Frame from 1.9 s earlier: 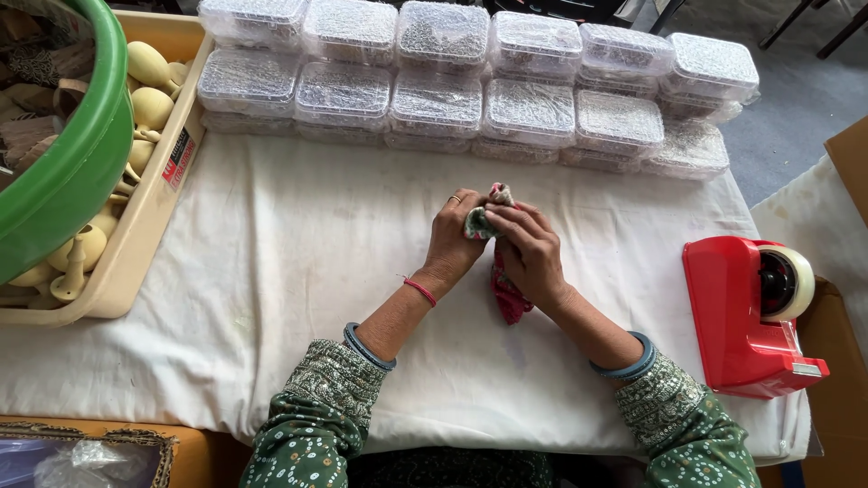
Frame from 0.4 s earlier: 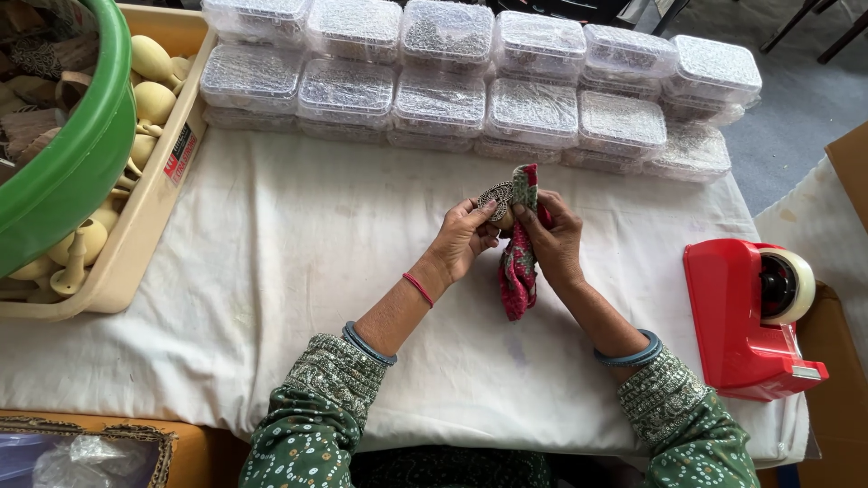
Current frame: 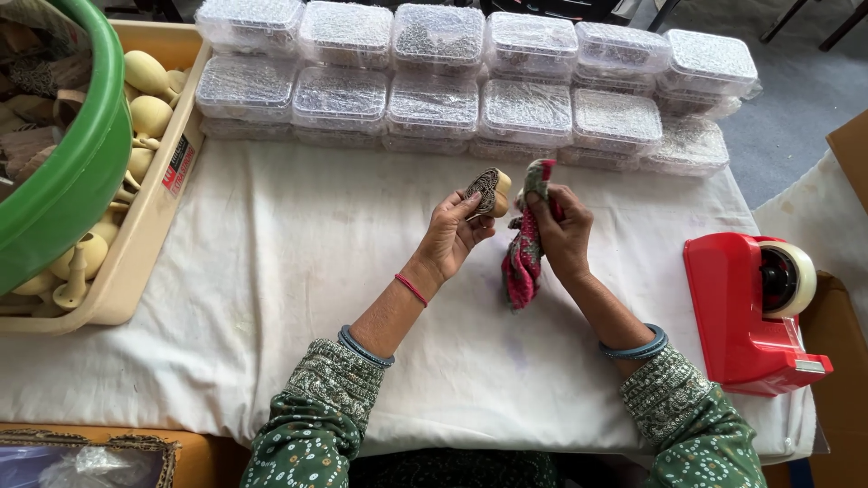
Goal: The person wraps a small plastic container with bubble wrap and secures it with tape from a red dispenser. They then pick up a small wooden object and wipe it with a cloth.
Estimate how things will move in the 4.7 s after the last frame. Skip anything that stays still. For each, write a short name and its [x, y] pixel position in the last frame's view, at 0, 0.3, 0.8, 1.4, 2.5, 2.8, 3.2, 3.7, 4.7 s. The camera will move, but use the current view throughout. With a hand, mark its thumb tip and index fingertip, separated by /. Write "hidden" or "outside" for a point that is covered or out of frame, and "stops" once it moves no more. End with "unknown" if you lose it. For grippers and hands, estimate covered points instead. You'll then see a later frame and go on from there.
carved heart-shaped wooden stamp block: [490, 194] [496, 199] [484, 192] [481, 191] [477, 203] [481, 216] [488, 225] [487, 210] [485, 207]
pink and green patterned cloth: [525, 244] [504, 265] [493, 264] [512, 248] [515, 247] [495, 262] [501, 266] [493, 269] [509, 262]
left hand: [476, 193]/[479, 194] [491, 199]/[491, 196] [486, 202]/[475, 184] [469, 192]/[472, 166] [499, 226]/[465, 161] [496, 230]/[473, 161] [501, 230]/[474, 164] [496, 231]/[473, 161] [507, 227]/[486, 172]
right hand: [528, 198]/[525, 191] [495, 223]/[509, 188] [499, 219]/[511, 178] [517, 208]/[510, 194] [525, 211]/[526, 188] [506, 229]/[494, 205] [509, 233]/[491, 209] [501, 242]/[484, 230] [521, 221]/[507, 195]

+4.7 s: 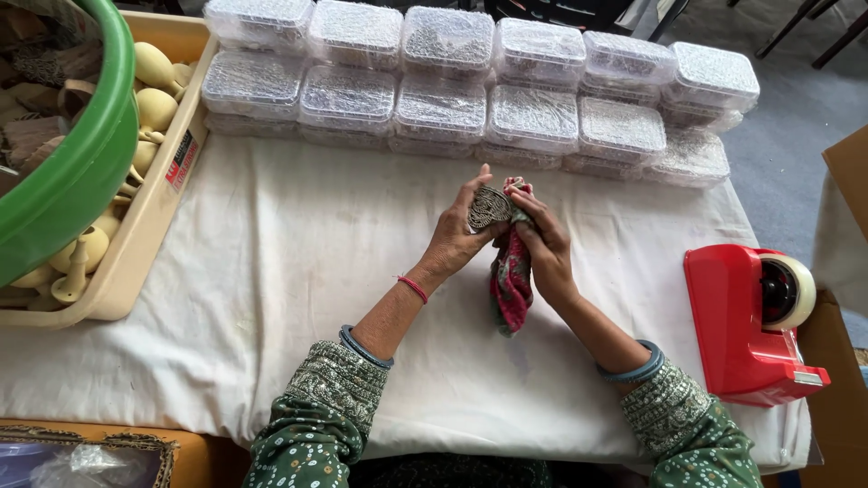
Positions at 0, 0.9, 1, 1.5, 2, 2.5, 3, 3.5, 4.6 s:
pink and green patterned cloth: [511, 264] [512, 266] [511, 266] [496, 284] [509, 268] [510, 268] [509, 277] stops
left hand: [509, 229]/[491, 174] [507, 233]/[482, 180] [509, 229]/[499, 204] [488, 230]/[492, 208] [505, 218]/[497, 201] [489, 199]/[497, 207] [482, 200]/[505, 196] stops
right hand: [524, 224]/[512, 197] [514, 227]/[515, 194] [515, 225]/[517, 193] [504, 247]/[487, 219] [525, 217]/[517, 194] [526, 223]/[518, 197] [521, 232]/[509, 211] [515, 237]/[501, 216] [514, 237]/[499, 218]

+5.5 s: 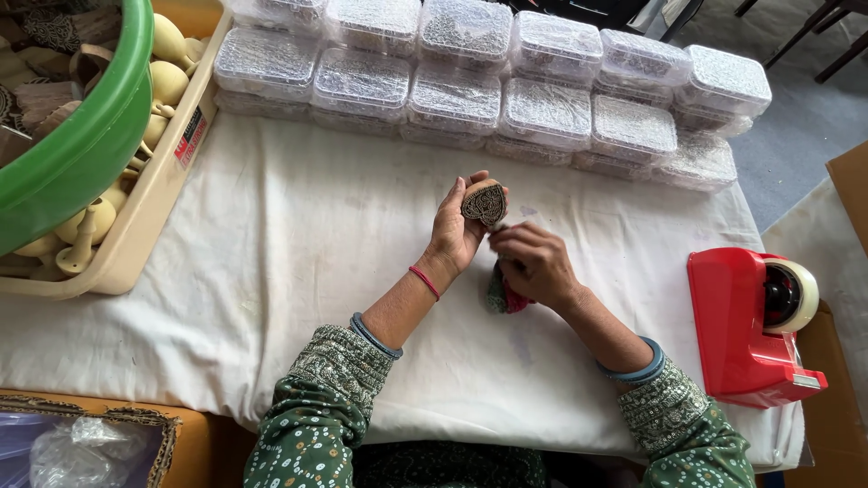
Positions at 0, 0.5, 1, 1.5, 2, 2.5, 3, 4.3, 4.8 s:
carved heart-shaped wooden stamp block: [484, 202] [503, 196] [499, 199] [502, 220] [504, 208] [506, 202] [507, 208] [512, 214] [522, 206]
pink and green patterned cloth: [506, 286] [519, 259] [517, 260] [514, 273] [520, 263] [495, 289] [518, 254] [516, 262] [526, 259]
left hand: [456, 176]/[485, 175] [512, 203]/[508, 193] [511, 211]/[489, 171] [517, 242]/[511, 194] [498, 199]/[495, 170] [501, 197]/[492, 169] [522, 223]/[493, 163] [513, 218]/[516, 195] [530, 232]/[508, 168]
right hand: [504, 263]/[493, 254] [531, 220]/[538, 197] [535, 228]/[528, 209] [519, 231]/[506, 219] [536, 216]/[525, 192] [503, 242]/[504, 243] [550, 206]/[546, 185] [533, 217]/[524, 193] [543, 205]/[534, 202]

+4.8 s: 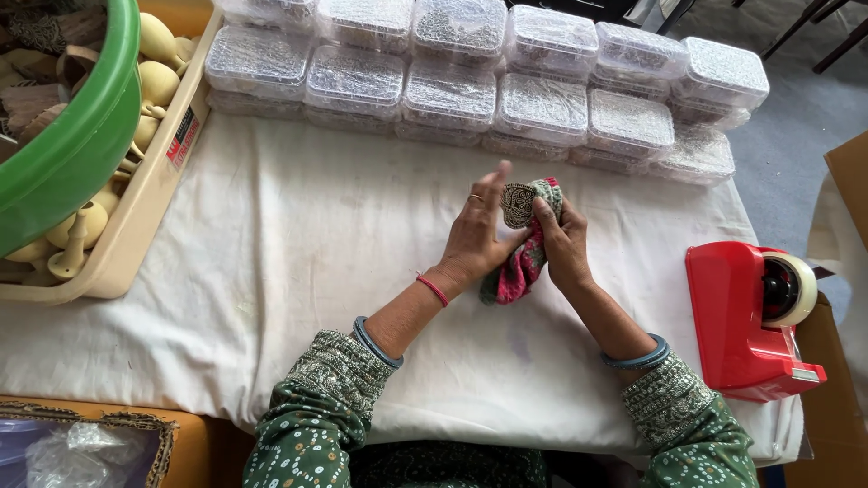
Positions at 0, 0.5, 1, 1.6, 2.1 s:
carved heart-shaped wooden stamp block: [517, 205] [505, 186] [500, 187] [479, 178] [469, 206]
pink and green patterned cloth: [522, 258] [505, 262] [502, 265] [496, 268] [508, 254]
left hand: [526, 230]/[502, 167] [510, 200]/[509, 185] [494, 190]/[512, 194] [470, 175]/[488, 183] [470, 178]/[469, 191]
right hand: [538, 203]/[529, 200] [523, 217]/[517, 203] [522, 222]/[517, 196] [503, 231]/[497, 201] [510, 256]/[495, 235]

